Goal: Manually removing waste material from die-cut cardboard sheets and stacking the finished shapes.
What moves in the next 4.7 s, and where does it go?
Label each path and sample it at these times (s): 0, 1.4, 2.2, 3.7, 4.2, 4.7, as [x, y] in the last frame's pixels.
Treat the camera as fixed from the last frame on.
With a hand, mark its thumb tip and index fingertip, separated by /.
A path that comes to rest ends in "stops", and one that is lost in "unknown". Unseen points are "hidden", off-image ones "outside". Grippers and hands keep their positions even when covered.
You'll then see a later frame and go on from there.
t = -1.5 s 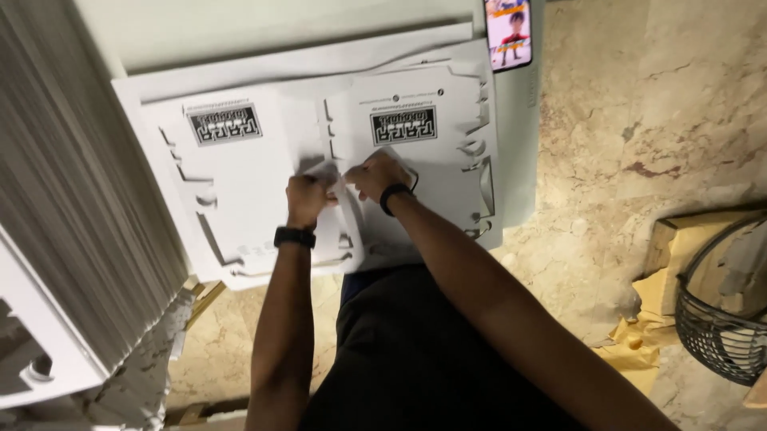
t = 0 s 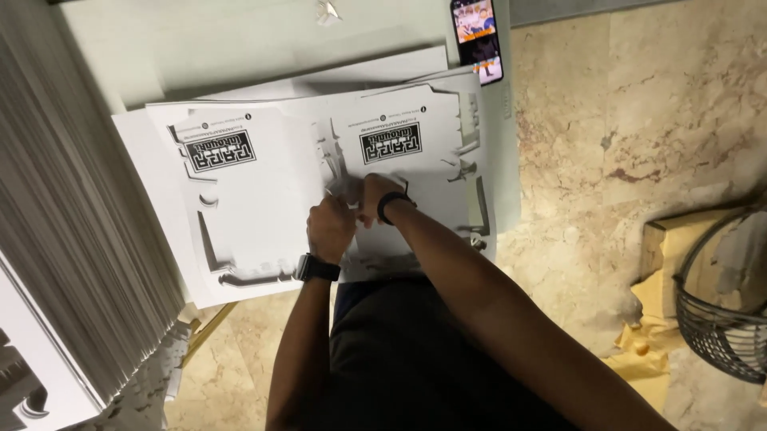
white cardboard waste frame: [336, 192] [351, 198] [344, 184] [343, 194] [339, 187] [338, 186]
left hand: [354, 206]/[341, 212] [356, 188]/[361, 196] [355, 182]/[361, 190] [353, 186]/[361, 193] [353, 186]/[360, 193] [347, 188]/[339, 195]
right hand: [355, 210]/[365, 205] [491, 284]/[497, 235] [487, 259]/[491, 213] [493, 183]/[489, 149] [485, 177]/[478, 144] [478, 177]/[475, 136]

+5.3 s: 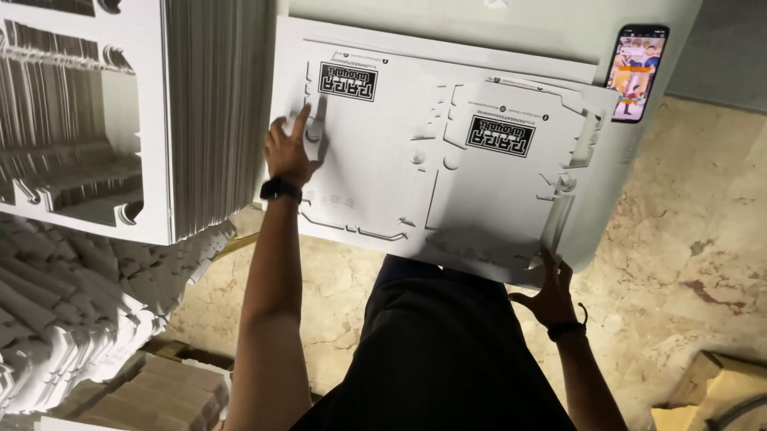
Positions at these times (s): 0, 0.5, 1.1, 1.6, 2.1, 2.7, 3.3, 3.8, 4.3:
left hand: [317, 163]/[307, 107] [307, 149]/[307, 118] [306, 150]/[307, 119] [303, 150]/[299, 119] [298, 145]/[299, 115] [307, 154]/[310, 120] [296, 147]/[304, 117] [307, 146]/[320, 118] [315, 146]/[312, 120]
right hand: [504, 298]/[542, 245] [535, 304]/[550, 260] [533, 302]/[550, 256] [530, 299]/[549, 253] stops

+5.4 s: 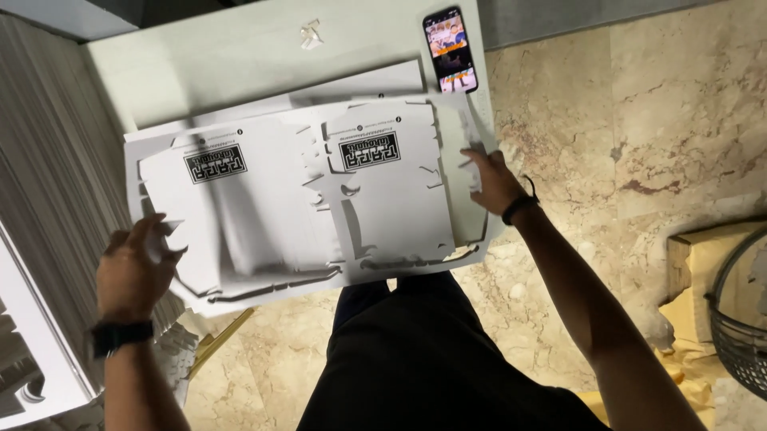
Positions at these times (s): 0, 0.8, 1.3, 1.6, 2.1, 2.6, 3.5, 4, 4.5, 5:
white cardboard waste frame: [326, 192] [306, 270] outside outside outside outside outside outside outside outside
left hand: [179, 251]/[165, 216] outside/[9, 418] outside unknown
right hand: [475, 196]/[464, 153] [535, 246]/[558, 207] [414, 289]/[435, 272] [235, 194]/[198, 165] outside outside outside unknown

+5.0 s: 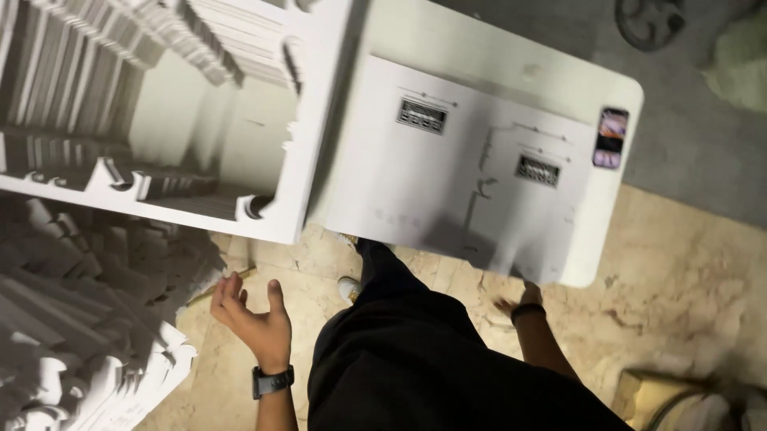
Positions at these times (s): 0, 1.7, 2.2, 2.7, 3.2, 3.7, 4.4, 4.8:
white die-cut box blanks with logo: [530, 198] outside outside outside hidden hidden hidden hidden
batch of printed white cardboard sheets: [449, 168] [449, 168] [449, 168] [449, 168] [456, 188] [475, 168] [461, 164] [465, 167]
left hand: [273, 282]/[237, 276] outside [265, 390]/[259, 382] outside [679, 325]/[650, 345] [483, 281]/[474, 281] [457, 255]/[457, 257] [468, 258]/[465, 258]

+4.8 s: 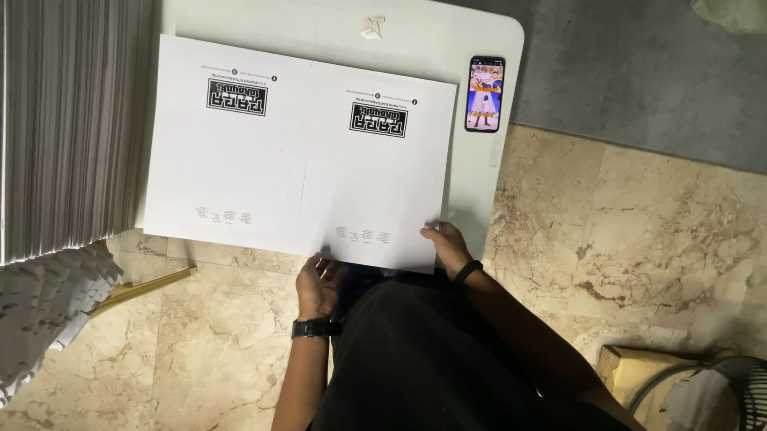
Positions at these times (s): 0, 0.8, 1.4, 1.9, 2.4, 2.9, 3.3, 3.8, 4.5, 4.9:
batch of printed white cardboard sheets: [302, 153] [300, 156] [303, 158] [301, 162] [289, 177] [295, 174] [287, 157] [324, 183] [296, 155] [300, 172]
left hand: [319, 254]/[324, 252] [321, 251]/[318, 252] [322, 245]/[320, 249] [331, 250]/[321, 246] [337, 258]/[316, 252] [316, 246]/[322, 243] [242, 245]/[249, 240] [109, 125]/[96, 106] [64, 136]/[60, 145] [274, 258]/[281, 266]
right hand: [416, 227]/[427, 224] [408, 223]/[434, 212] [411, 224]/[434, 212] [412, 225]/[434, 213] [426, 226]/[431, 218] [434, 168]/[426, 169] [421, 181]/[435, 162] [568, 294]/[585, 299] [459, 216]/[468, 216] [423, 190]/[441, 196]

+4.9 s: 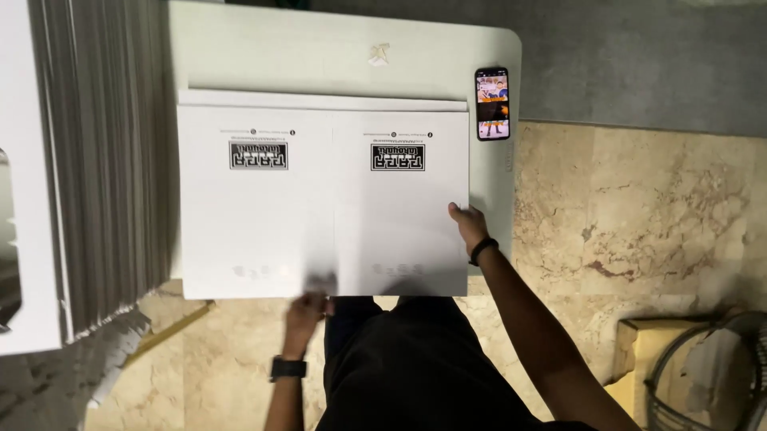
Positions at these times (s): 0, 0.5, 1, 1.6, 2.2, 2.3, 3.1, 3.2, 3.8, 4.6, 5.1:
batch of printed white cardboard sheets: [326, 201] [336, 202] [333, 207] [332, 204] [332, 198] [332, 198] [334, 186] stops
left hand: [317, 289]/[323, 296] [378, 272]/[367, 285] [365, 267]/[354, 284] [371, 269]/[359, 287] [380, 280]/[369, 298] [399, 288]/[393, 300] [427, 263]/[458, 208] [428, 264]/[458, 208] [430, 260]/[451, 209] [451, 232]/[450, 168] [444, 222]/[440, 163]
right hand: [447, 202]/[461, 204] [456, 219]/[467, 193] [382, 274]/[365, 215] [381, 268]/[364, 209] [408, 249]/[407, 218] [449, 249]/[458, 242] [461, 280]/[445, 286] [461, 281]/[445, 286] [447, 264]/[445, 283] [459, 191]/[461, 212] [458, 197]/[465, 212]

